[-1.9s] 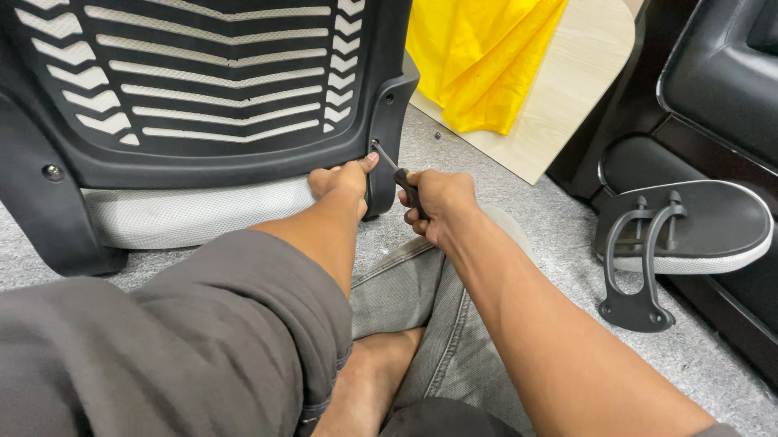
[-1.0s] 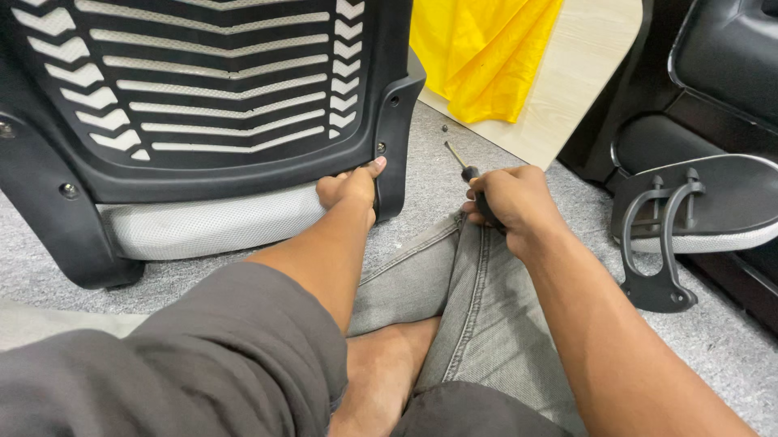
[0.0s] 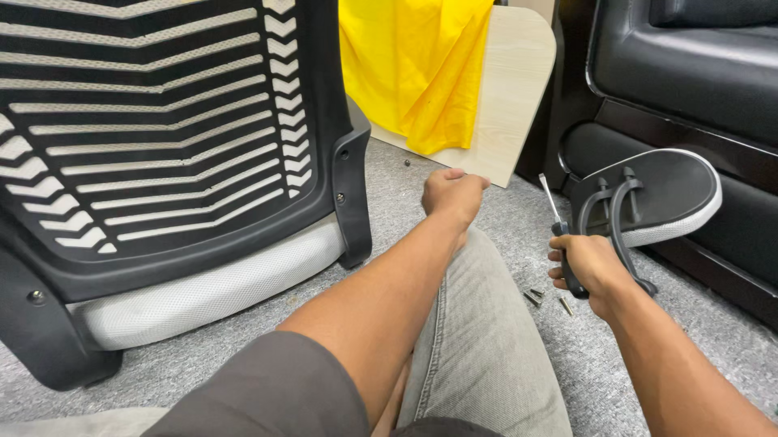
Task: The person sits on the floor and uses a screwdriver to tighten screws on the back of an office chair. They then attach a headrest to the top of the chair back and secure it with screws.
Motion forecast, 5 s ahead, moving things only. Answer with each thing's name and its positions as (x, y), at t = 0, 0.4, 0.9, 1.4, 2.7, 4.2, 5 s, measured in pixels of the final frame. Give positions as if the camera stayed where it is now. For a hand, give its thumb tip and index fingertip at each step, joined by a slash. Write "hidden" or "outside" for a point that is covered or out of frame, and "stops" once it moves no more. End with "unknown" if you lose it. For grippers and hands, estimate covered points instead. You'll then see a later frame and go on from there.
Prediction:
black-handled screwdriver: (560, 231) (565, 257) (545, 271) (533, 276) (450, 153) (370, 146) (366, 140)
black and white mesh office chair: (182, 188) (182, 188) (182, 188) (182, 188) (194, 204) (188, 188) (186, 188)
metal screw: hidden hidden hidden (529, 295) (430, 176) (346, 163) (342, 156)
left hand: (485, 183)/(462, 175) (531, 219)/(516, 206) (528, 215)/(517, 203) (490, 198)/(484, 188) (305, 201)/(310, 214) (303, 206)/(302, 228) (300, 205)/(303, 225)
right hand: (561, 240)/(553, 252) (559, 286)/(559, 282) (545, 298)/(546, 288) (535, 300)/(539, 288) (436, 179)/(434, 179) (347, 165)/(348, 172) (344, 159)/(352, 169)

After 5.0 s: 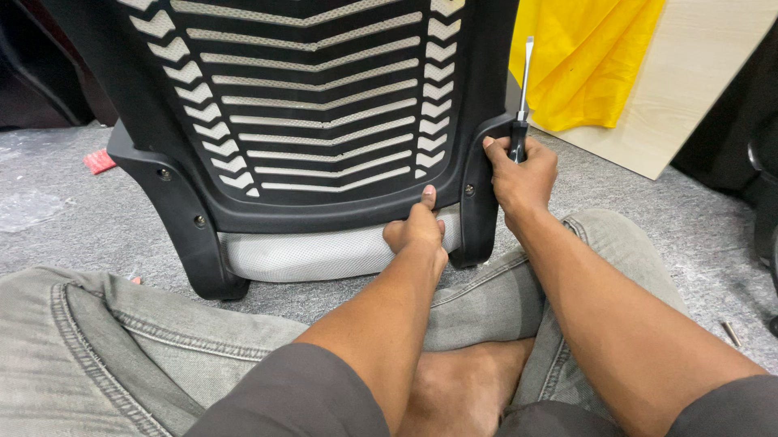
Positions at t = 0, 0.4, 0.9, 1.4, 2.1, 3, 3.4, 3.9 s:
black-handled screwdriver: (520, 121) (525, 128) (523, 139) (558, 149) (557, 151) (554, 152) stops
metal screw: (486, 138) hidden hidden hidden hidden hidden (473, 278) hidden
left hand: (430, 188)/(427, 208) (431, 190)/(419, 215) (432, 186)/(419, 212) (441, 186)/(446, 212) (527, 241)/(527, 274) (483, 278)/(497, 271) (470, 283)/(480, 282) (473, 252)/(477, 249)
right hand: (488, 142)/(494, 155) (488, 143)/(499, 162) (497, 158)/(502, 169) (531, 167)/(530, 173) (531, 168)/(527, 176) (528, 168)/(525, 176) (527, 170)/(523, 174) (519, 175)/(518, 174)

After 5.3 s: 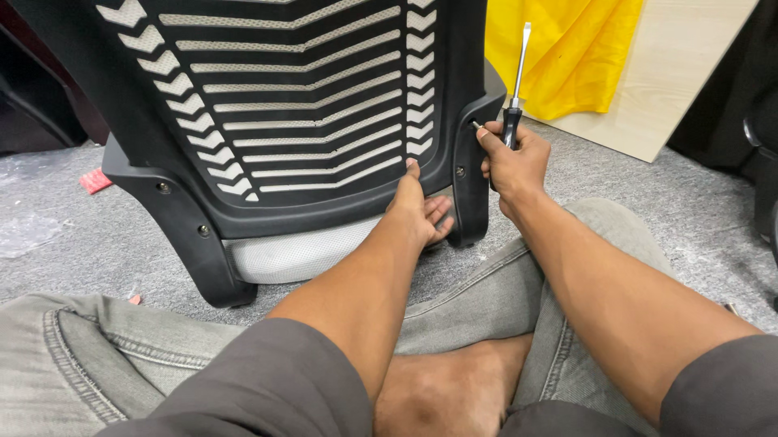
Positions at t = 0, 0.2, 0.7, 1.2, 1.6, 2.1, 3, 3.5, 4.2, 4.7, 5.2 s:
black-handled screwdriver: (513, 109) (510, 108) (507, 104) (510, 121) (503, 148) (507, 180) (506, 170) (509, 164) (510, 161) (506, 160) (512, 153)
left hand: (410, 160)/(432, 194) (405, 160)/(423, 182) (409, 169)/(419, 193) (415, 169)/(417, 192) (417, 172)/(413, 193) (417, 176)/(409, 199) stops
right hand: (479, 132)/(485, 132) (477, 129)/(481, 129) (471, 124)/(481, 135) (482, 137)/(488, 147) (494, 174)/(495, 165) (507, 211)/(524, 183) (508, 189)/(517, 158) (523, 160)/(514, 176) (527, 168)/(517, 178) (536, 162)/(518, 169) (526, 161)/(530, 163)

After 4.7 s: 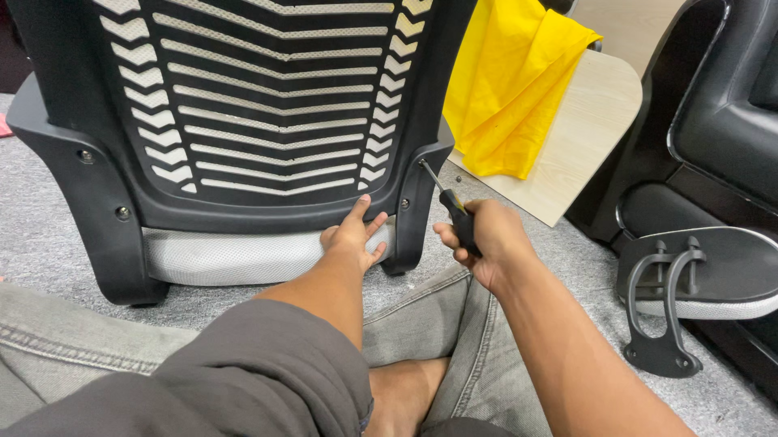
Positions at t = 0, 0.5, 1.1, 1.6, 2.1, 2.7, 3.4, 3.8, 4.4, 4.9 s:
right hand: (473, 206)/(457, 209) (466, 203)/(468, 206) (466, 206)/(470, 203) (466, 205)/(471, 202) (464, 216)/(467, 213) (456, 212)/(465, 202) (457, 214)/(459, 203) (464, 199)/(454, 205) (465, 206)/(463, 209) (444, 211)/(450, 207)

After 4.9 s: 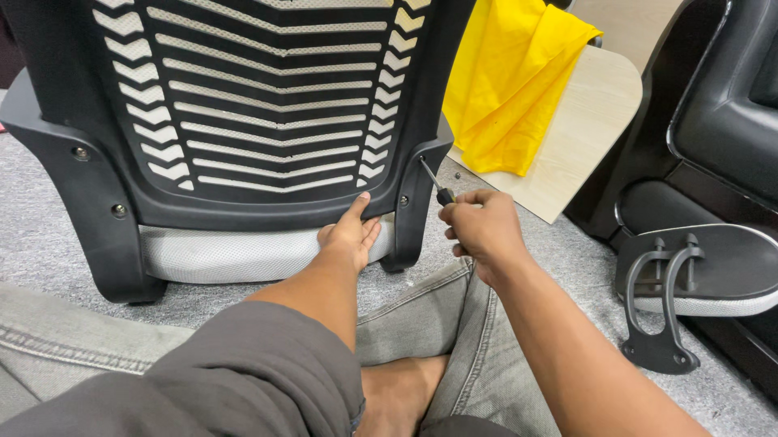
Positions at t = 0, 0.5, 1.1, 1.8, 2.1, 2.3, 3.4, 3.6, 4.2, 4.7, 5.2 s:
right hand: (445, 209)/(450, 204) (464, 196)/(452, 200) (450, 198)/(454, 214) (456, 198)/(469, 206) (463, 194)/(454, 205) (464, 204)/(454, 220) (450, 199)/(456, 214) (453, 201)/(458, 231) (453, 203)/(455, 211) stops

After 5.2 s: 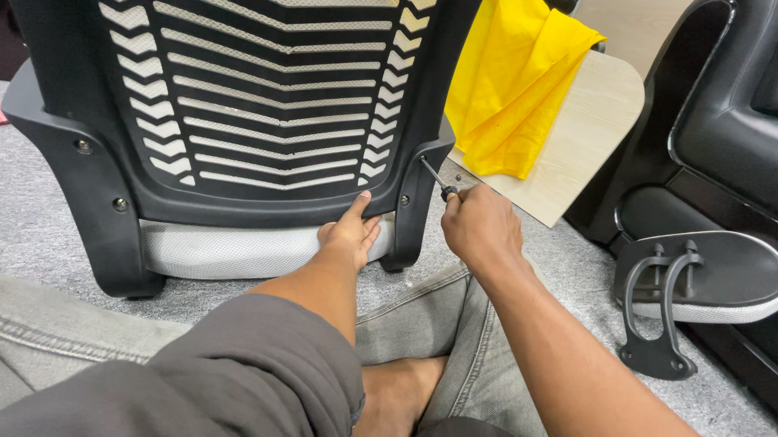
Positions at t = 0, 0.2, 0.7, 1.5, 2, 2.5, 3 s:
black-handled screwdriver: (449, 193) (446, 194) (446, 196) (448, 209) (451, 206) (458, 202) (487, 211)
left hand: (369, 196)/(359, 219) (368, 196)/(358, 217) (368, 195)/(357, 214) (370, 186)/(363, 204) (316, 198)/(318, 220) (309, 184)/(309, 201) (306, 198)/(313, 211)
right hand: (453, 199)/(455, 208) (451, 197)/(452, 206) (459, 195)/(454, 205) (453, 212)/(447, 219) (455, 211)/(447, 221) (462, 209)/(455, 217) (483, 213)/(476, 223)

